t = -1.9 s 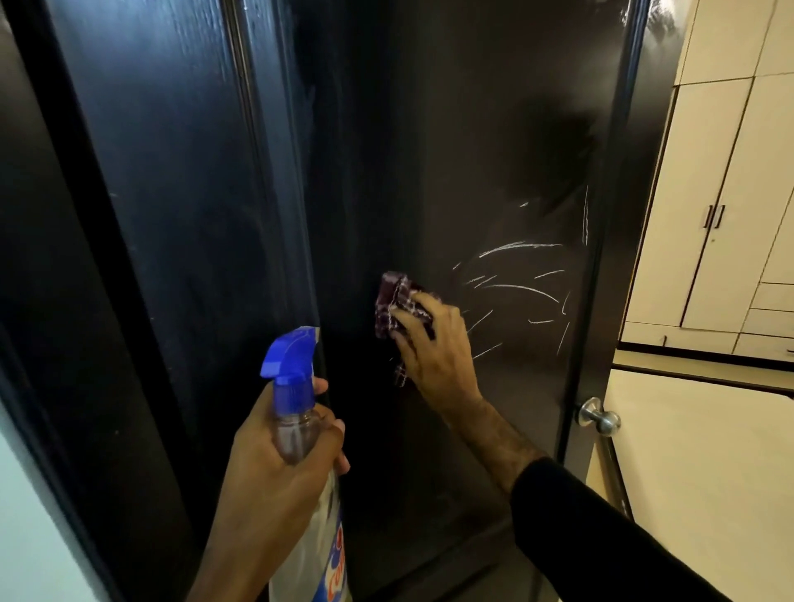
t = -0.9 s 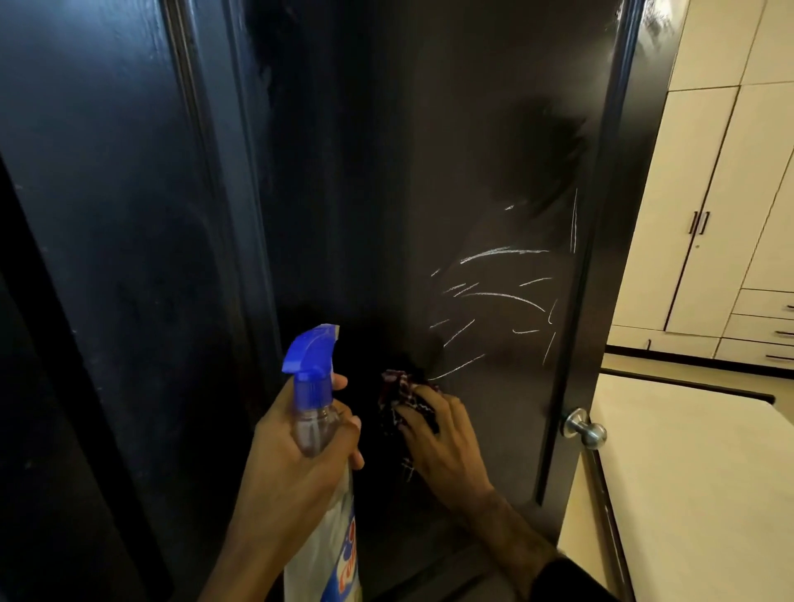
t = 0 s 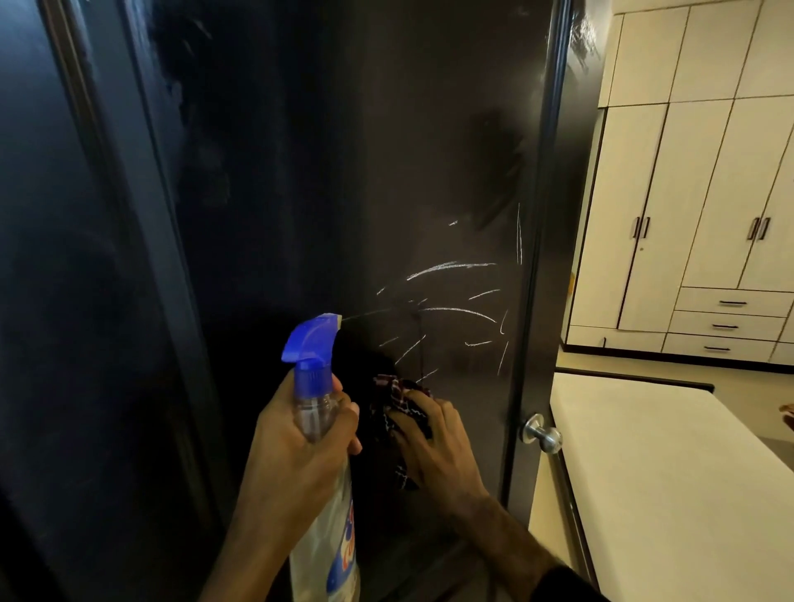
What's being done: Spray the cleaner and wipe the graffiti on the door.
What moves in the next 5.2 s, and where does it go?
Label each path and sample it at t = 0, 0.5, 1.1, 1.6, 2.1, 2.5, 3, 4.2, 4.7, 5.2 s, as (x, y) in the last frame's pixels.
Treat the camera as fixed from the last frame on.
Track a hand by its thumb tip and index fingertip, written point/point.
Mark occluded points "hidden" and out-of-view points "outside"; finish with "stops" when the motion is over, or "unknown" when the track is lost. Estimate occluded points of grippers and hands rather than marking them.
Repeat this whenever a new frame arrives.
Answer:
clear spray bottle with blue trigger: (320, 447) (312, 444) (291, 442) (286, 450) (288, 447) (292, 441) (295, 427) (285, 439) (319, 484) (370, 500)
maroon plaid cloth: (399, 407) (375, 350) (345, 335) (386, 290) (462, 271) (362, 324) (481, 253) (426, 275) (409, 409) (460, 419)
dark wooden door with silver knob: (341, 323) (340, 314) (338, 314) (337, 315) (337, 312) (337, 311) (334, 307) (343, 315) (340, 325) (348, 331)
left hand: (354, 409)/(345, 389) (349, 409)/(338, 371) (331, 412)/(320, 371) (328, 424)/(319, 384) (330, 433)/(321, 389) (333, 424)/(324, 381) (337, 422)/(328, 380) (330, 442)/(322, 394) (361, 486)/(355, 440) (405, 493)/(398, 452)
right hand: (395, 430)/(395, 407) (377, 370)/(375, 350) (347, 358)/(344, 335) (380, 311)/(386, 287) (459, 266)/(471, 251) (364, 344)/(365, 320) (479, 244)/(489, 230) (414, 302)/(419, 281) (402, 438)/(404, 410) (452, 440)/(463, 414)

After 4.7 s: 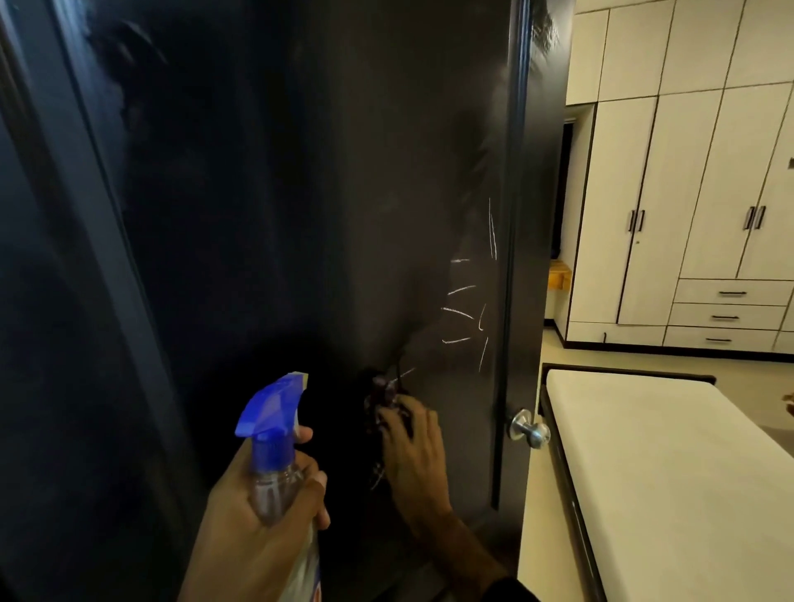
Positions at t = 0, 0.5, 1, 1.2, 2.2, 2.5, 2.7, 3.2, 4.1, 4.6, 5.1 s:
clear spray bottle with blue trigger: (278, 487) (336, 502) (335, 499) (326, 498) (317, 491) (333, 469) (342, 447) (364, 409) (383, 374) (392, 352) (392, 332)
maroon plaid cloth: (387, 410) (439, 418) (436, 421) (412, 413) (370, 401) (454, 375) (420, 367) (467, 356) (469, 360) (478, 340) (445, 322)
dark wooden door with silver knob: (304, 325) (313, 331) (313, 331) (312, 329) (313, 329) (314, 318) (316, 303) (315, 278) (336, 263) (344, 250) (350, 232)
left hand: (322, 488)/(316, 440) (373, 494)/(365, 453) (375, 490)/(362, 463) (365, 492)/(352, 446) (361, 483)/(347, 438) (375, 463)/(361, 419) (384, 448)/(373, 404) (404, 420)/(393, 379) (419, 379)/(410, 340) (424, 366)/(419, 334) (422, 350)/(415, 315)
right hand: (381, 438)/(382, 410) (432, 439)/(442, 412) (428, 444)/(440, 417) (407, 444)/(412, 418) (370, 426)/(370, 401) (457, 373)/(464, 361) (414, 389)/(423, 365) (474, 352)/(480, 344) (476, 352)/(481, 346) (483, 334)/(491, 325) (428, 355)/(438, 327)

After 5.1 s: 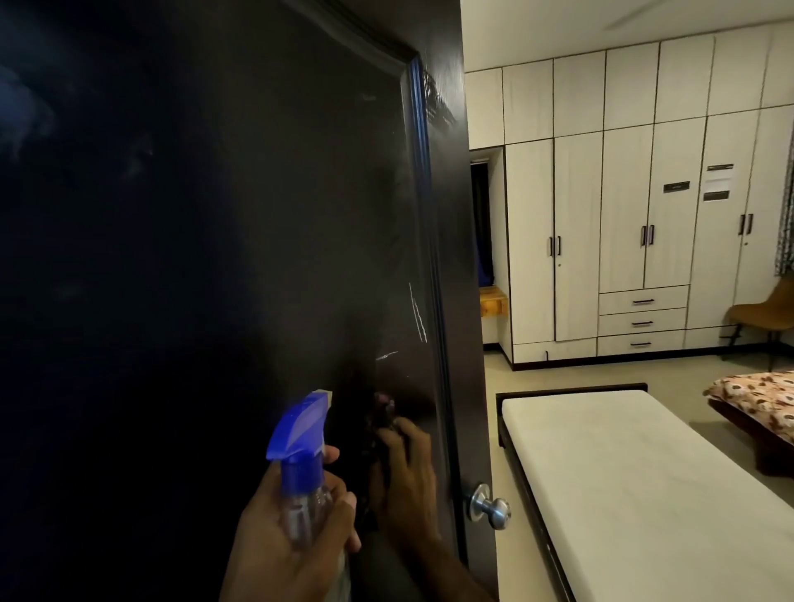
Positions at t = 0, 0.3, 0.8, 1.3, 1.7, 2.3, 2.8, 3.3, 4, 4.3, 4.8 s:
clear spray bottle with blue trigger: (305, 496) (291, 499) (314, 473) (364, 433) (344, 428) (306, 432) (297, 423) (291, 403) (267, 393) (263, 377) (265, 357)
maroon plaid cloth: (382, 425) (396, 399) (436, 388) (436, 376) (415, 379) (418, 340) (355, 356) (388, 248) (401, 273) (414, 343) (379, 275)
dark wooden door with silver knob: (243, 357) (234, 354) (228, 336) (271, 311) (266, 307) (228, 309) (230, 307) (230, 284) (204, 277) (188, 291) (155, 276)
left hand: (348, 511)/(334, 466) (343, 517)/(326, 472) (357, 484)/(341, 435) (395, 427)/(383, 408) (383, 427)/(366, 398) (357, 433)/(339, 390) (350, 441)/(333, 405) (348, 418)/(329, 366) (329, 410)/(306, 360) (324, 391)/(303, 338) (318, 357)/(299, 304)
right hand: (366, 469)/(374, 435) (386, 434)/(394, 405) (436, 390)/(442, 375) (429, 399)/(436, 373) (411, 408)/(415, 380) (417, 355)/(422, 335) (353, 396)/(358, 363) (385, 255)/(390, 236) (399, 276)/(408, 265) (419, 339)/(427, 333) (380, 285)/(385, 273)

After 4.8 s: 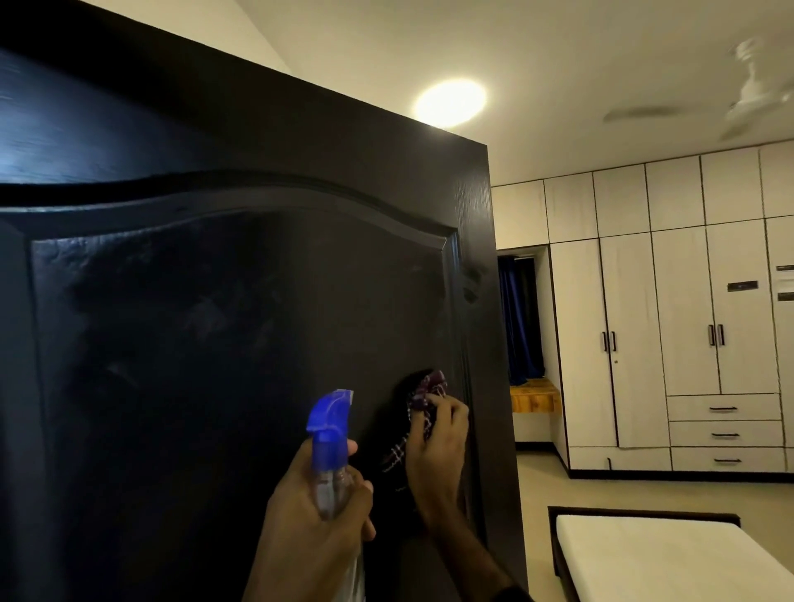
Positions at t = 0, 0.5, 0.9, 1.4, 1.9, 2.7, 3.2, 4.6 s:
clear spray bottle with blue trigger: (333, 492) (356, 454) (361, 439) (352, 424) (340, 434) (320, 417) (313, 427) outside
maroon plaid cloth: (421, 405) (420, 404) (425, 386) (459, 341) (461, 328) (385, 267) (473, 368) (124, 264)
dark wooden door with silver knob: (273, 432) (280, 406) (280, 406) (283, 400) (278, 409) (278, 392) (283, 405) (233, 444)
left hand: (369, 493)/(359, 450) (389, 434)/(378, 408) (394, 422)/(381, 388) (383, 394)/(376, 365) (374, 401)/(365, 369) (356, 390)/(346, 357) (351, 401)/(339, 366) (24, 500)/outside
right hand: (420, 414)/(426, 402) (417, 420)/(420, 402) (422, 397)/(425, 379) (461, 328)/(471, 325) (465, 309)/(475, 309) (383, 275)/(389, 259) (487, 343)/(495, 347) (124, 294)/(132, 266)

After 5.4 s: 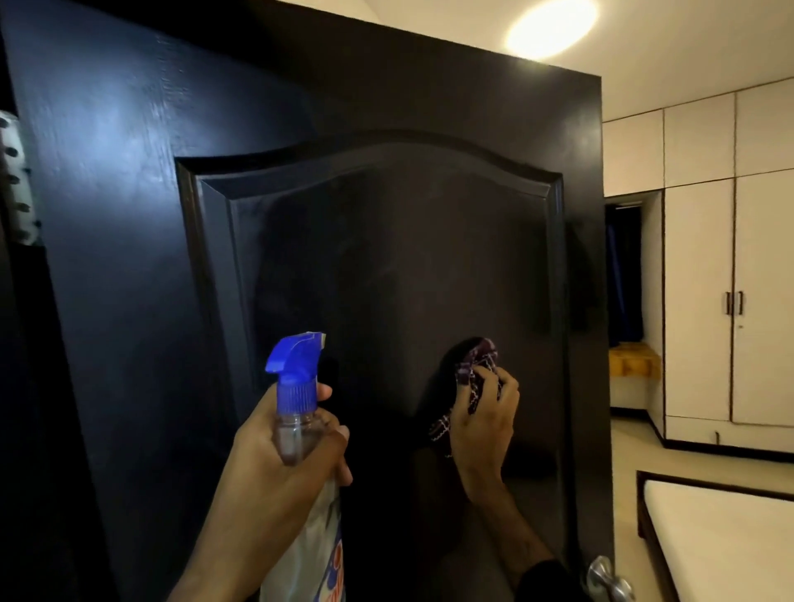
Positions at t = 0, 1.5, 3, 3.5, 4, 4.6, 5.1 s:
clear spray bottle with blue trigger: (303, 462) outside outside outside outside outside outside
maroon plaid cloth: (470, 375) outside (626, 595) (591, 580) (609, 582) outside outside
dark wooden door with silver knob: (385, 391) (453, 470) (502, 528) (495, 516) (489, 512) stops
left hand: (340, 430)/(337, 396) outside outside outside outside outside outside
right hand: (464, 382)/(475, 368) outside (620, 592)/(626, 579) (581, 597)/(590, 564) (601, 573)/(612, 552) (610, 573)/(614, 568) (634, 587)/(624, 598)

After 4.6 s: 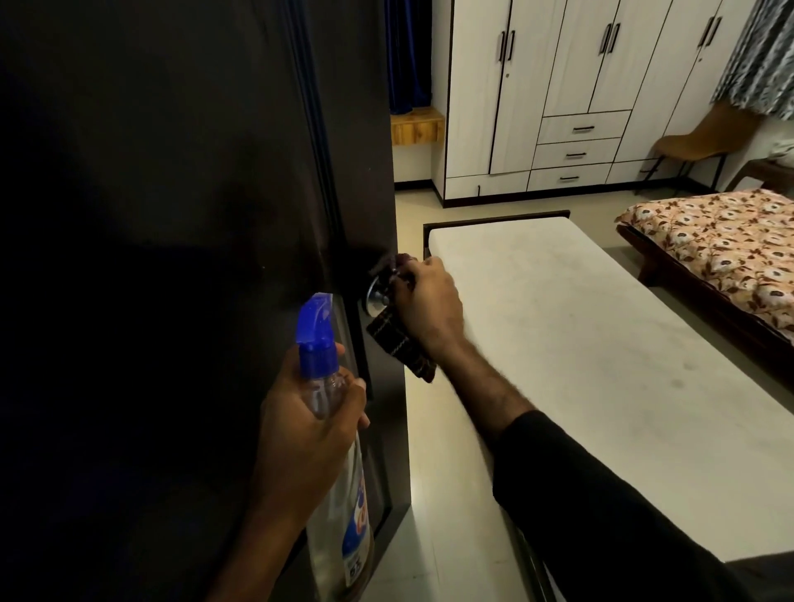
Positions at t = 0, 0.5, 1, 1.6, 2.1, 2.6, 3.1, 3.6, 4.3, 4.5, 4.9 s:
clear spray bottle with blue trigger: (333, 444) (330, 441) (323, 446) (317, 445) (311, 451) (306, 446) (297, 456) (272, 473) (219, 468) (136, 455) outside
maroon plaid cloth: (397, 323) (421, 328) (393, 306) (404, 324) (406, 333) (415, 326) (380, 302) (341, 370) (326, 344) (295, 310) (12, 252)
dark wooden door with silver knob: (213, 254) (213, 255) (209, 258) (207, 257) (205, 259) (198, 254) (190, 259) (179, 262) (144, 244) (80, 195) outside
left hand: (361, 384)/(345, 355) (360, 378)/(346, 353) (354, 382)/(339, 355) (349, 384)/(335, 355) (343, 391)/(329, 360) (338, 386)/(323, 355) (330, 388)/(311, 354) (306, 403)/(288, 367) (263, 402)/(237, 359) (202, 401)/(161, 346) outside
right hand: (391, 283)/(396, 276) (417, 289)/(406, 306) (383, 324)/(396, 277) (382, 311)/(407, 291) (386, 309)/(400, 312) (381, 295)/(410, 286) (356, 303)/(374, 285) (367, 336)/(362, 341) (343, 316)/(355, 320) (298, 286)/(327, 269) outside

